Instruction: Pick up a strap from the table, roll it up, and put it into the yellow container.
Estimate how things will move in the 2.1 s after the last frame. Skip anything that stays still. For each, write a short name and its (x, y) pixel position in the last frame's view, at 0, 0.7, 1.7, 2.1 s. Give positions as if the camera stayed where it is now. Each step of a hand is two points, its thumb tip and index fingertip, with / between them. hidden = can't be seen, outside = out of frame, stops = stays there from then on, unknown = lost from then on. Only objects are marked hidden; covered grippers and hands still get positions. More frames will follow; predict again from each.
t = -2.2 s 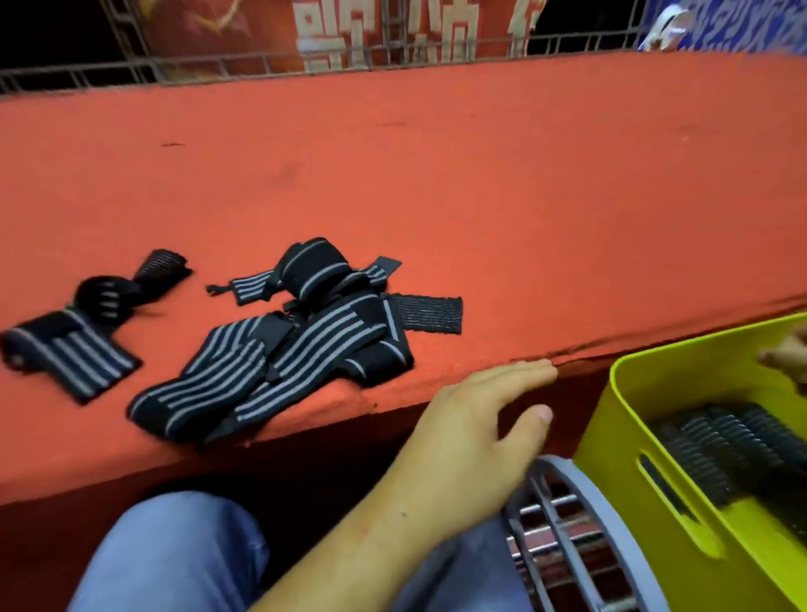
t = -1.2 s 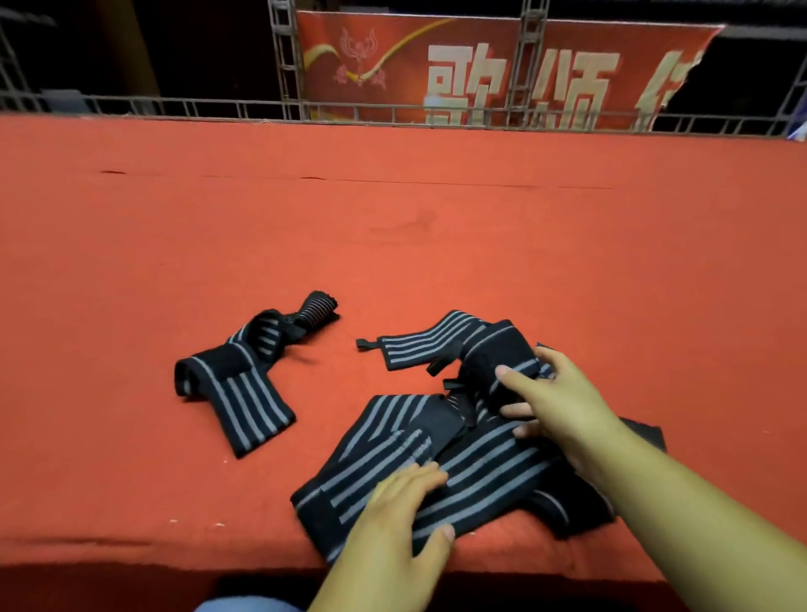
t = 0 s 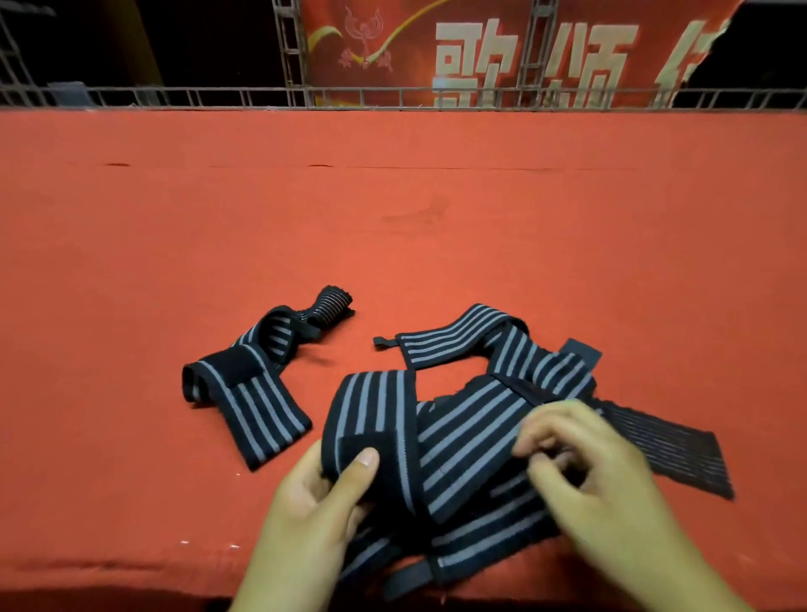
black strap with thin pinstripes: (668, 448) (632, 426) (682, 429) (549, 405)
black strap with wide grey stripes: (403, 435) (331, 430) (352, 425) (352, 425)
left hand: (375, 470)/(380, 427) (289, 478)/(292, 453) (510, 530)/(520, 460) (577, 535)/(529, 415)
right hand: (527, 461)/(516, 462) (599, 440)/(611, 418) (675, 333)/(633, 366) (561, 437)/(642, 420)

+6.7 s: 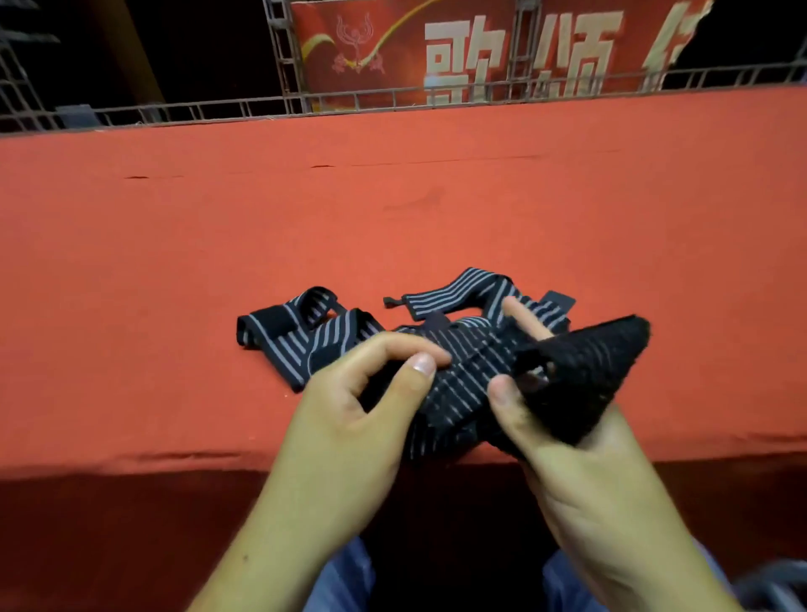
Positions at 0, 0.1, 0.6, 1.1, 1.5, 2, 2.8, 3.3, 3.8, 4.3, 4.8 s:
black strap with thin pinstripes: (504, 376) (505, 424) outside outside outside outside outside (383, 592) outside (431, 586) outside
left hand: (426, 366)/(453, 370) (443, 410)/(466, 415) (452, 555)/(472, 552) (342, 526)/(379, 508) outside/(465, 538) (405, 592)/(444, 567) (453, 610)/(490, 579) (230, 497)/(267, 473) (185, 492)/(214, 478) (268, 503)/(287, 486) (403, 570)/(419, 550)
right hand: (509, 408)/(519, 324) (485, 450)/(478, 398) outside/(528, 566) (587, 592)/(545, 573) (552, 570)/(536, 546) (633, 527)/(607, 520) (525, 554)/(504, 540) (510, 605)/outside outside (663, 568)/(639, 495) (587, 542)/(553, 519)

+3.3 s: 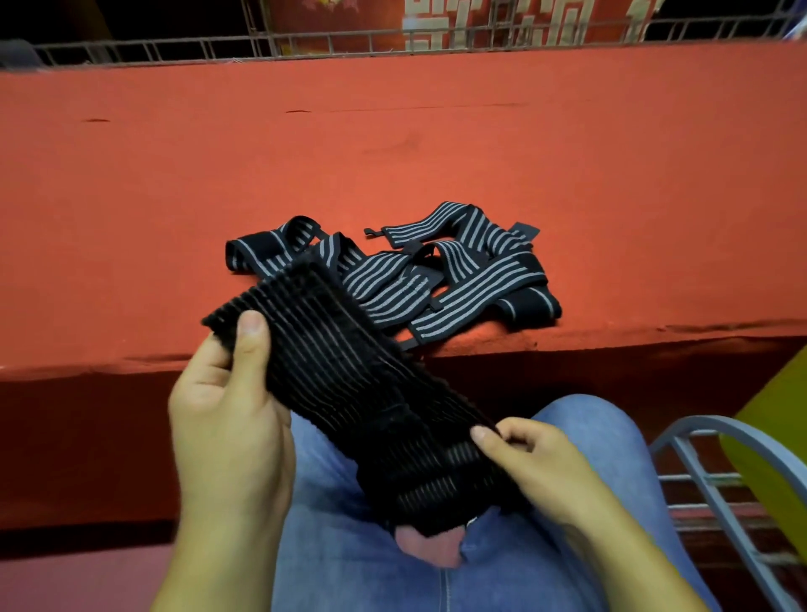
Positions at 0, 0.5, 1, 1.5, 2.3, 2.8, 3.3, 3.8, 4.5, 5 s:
black strap with thin pinstripes: (372, 404) (384, 429) (408, 406) (433, 442) (439, 443) (438, 440) (438, 438) (443, 438) (445, 447) (443, 447)
left hand: (252, 317)/(279, 303) (206, 344)/(230, 336) (273, 368)/(288, 358) (386, 376)/(398, 373) (411, 374)/(429, 381) (407, 377)/(425, 369) (402, 374)/(416, 336) (411, 382)/(406, 333) (425, 388)/(434, 370) (430, 385)/(437, 370)
right hand: (470, 433)/(493, 464) (491, 452)/(509, 494) (573, 360)/(563, 323) (526, 368)/(501, 351) (488, 397)/(470, 396) (499, 379)/(471, 374) (497, 379)/(462, 371) (478, 385)/(460, 374) (480, 385)/(458, 381) (465, 395)/(441, 393)

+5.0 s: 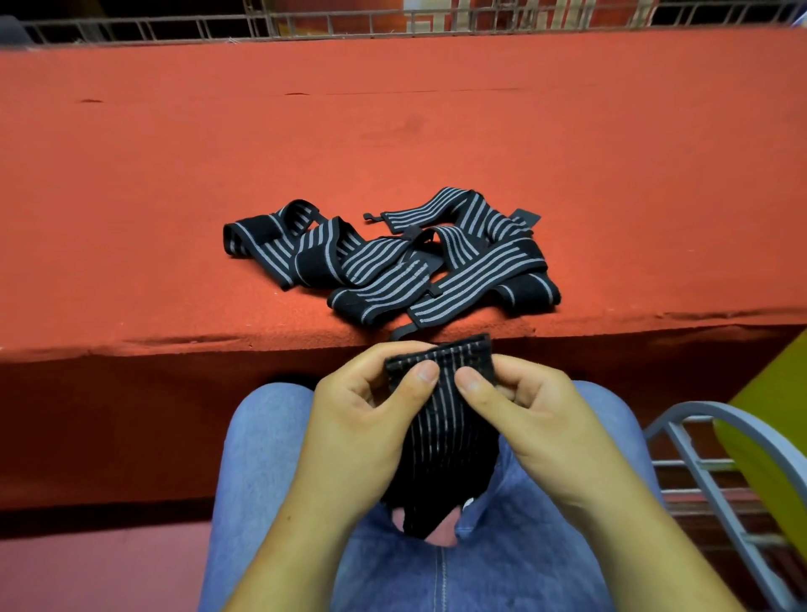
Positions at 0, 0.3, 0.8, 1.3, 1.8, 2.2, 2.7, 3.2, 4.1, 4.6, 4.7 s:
black strap with thin pinstripes: (441, 429) (450, 428) (459, 424) (460, 420) (457, 419) (451, 419) (455, 426) (462, 419) (461, 421) (454, 416) (454, 416)
left hand: (430, 368)/(436, 352) (427, 359)/(440, 339) (435, 386)/(446, 361) (445, 384)/(448, 369) (446, 384)/(451, 370) (431, 378)/(440, 350) (435, 386)/(453, 357) (443, 392)/(456, 352) (448, 381)/(448, 355) (433, 375)/(439, 356) (432, 375)/(438, 353)
right hand: (465, 377)/(440, 376) (469, 371)/(448, 383) (500, 358)/(460, 369) (485, 365)/(456, 365) (479, 373)/(453, 369) (465, 372)/(448, 390) (483, 353)/(440, 391) (481, 367)/(454, 364) (480, 368)/(457, 370) (474, 373)/(444, 374) (473, 372)/(441, 374)

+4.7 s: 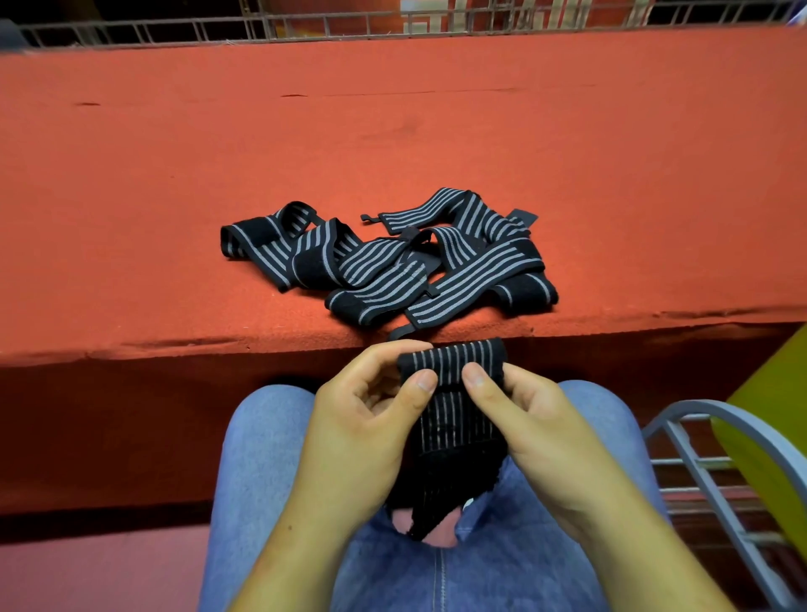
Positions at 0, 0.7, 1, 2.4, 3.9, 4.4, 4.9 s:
left hand: (429, 375)/(435, 354) (422, 395)/(446, 366) (430, 399)/(447, 353) (439, 383)/(444, 351) (446, 394)/(456, 357) (437, 380)/(431, 333) (441, 387)/(440, 345)
right hand: (470, 372)/(438, 374) (477, 351)/(442, 380) (471, 361)/(451, 385) (463, 358)/(458, 374) (485, 357)/(459, 366) (474, 361)/(455, 361) (468, 360)/(462, 372)

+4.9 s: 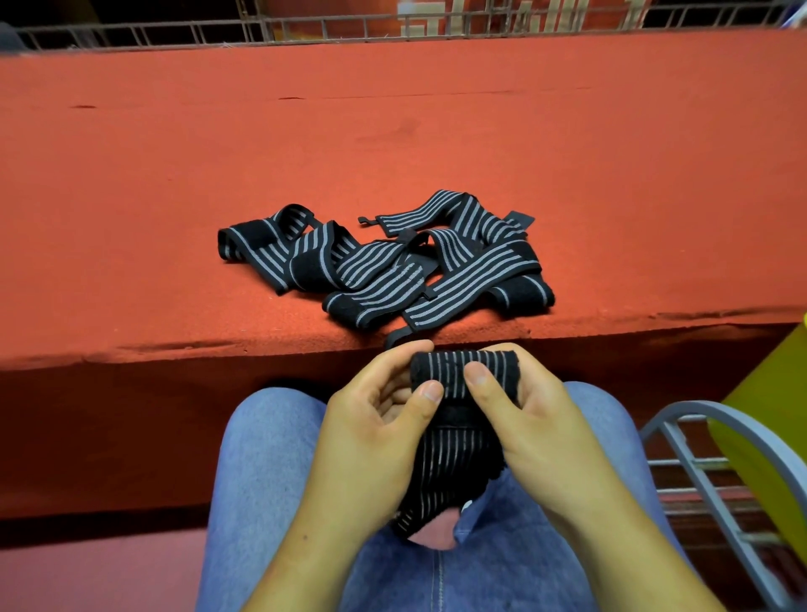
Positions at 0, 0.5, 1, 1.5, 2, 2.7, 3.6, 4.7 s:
left hand: (437, 389)/(437, 347) (435, 388)/(435, 347) (426, 395)/(440, 361) (427, 405)/(452, 380) (430, 372)/(424, 324) (440, 385)/(444, 357) (436, 399)/(450, 357) (445, 379)/(445, 368)
right hand: (465, 363)/(459, 374) (473, 366)/(453, 371) (492, 354)/(436, 373) (478, 353)/(461, 388) (469, 368)/(451, 370) (464, 367)/(461, 373) (468, 349)/(448, 366) (462, 385)/(447, 371)

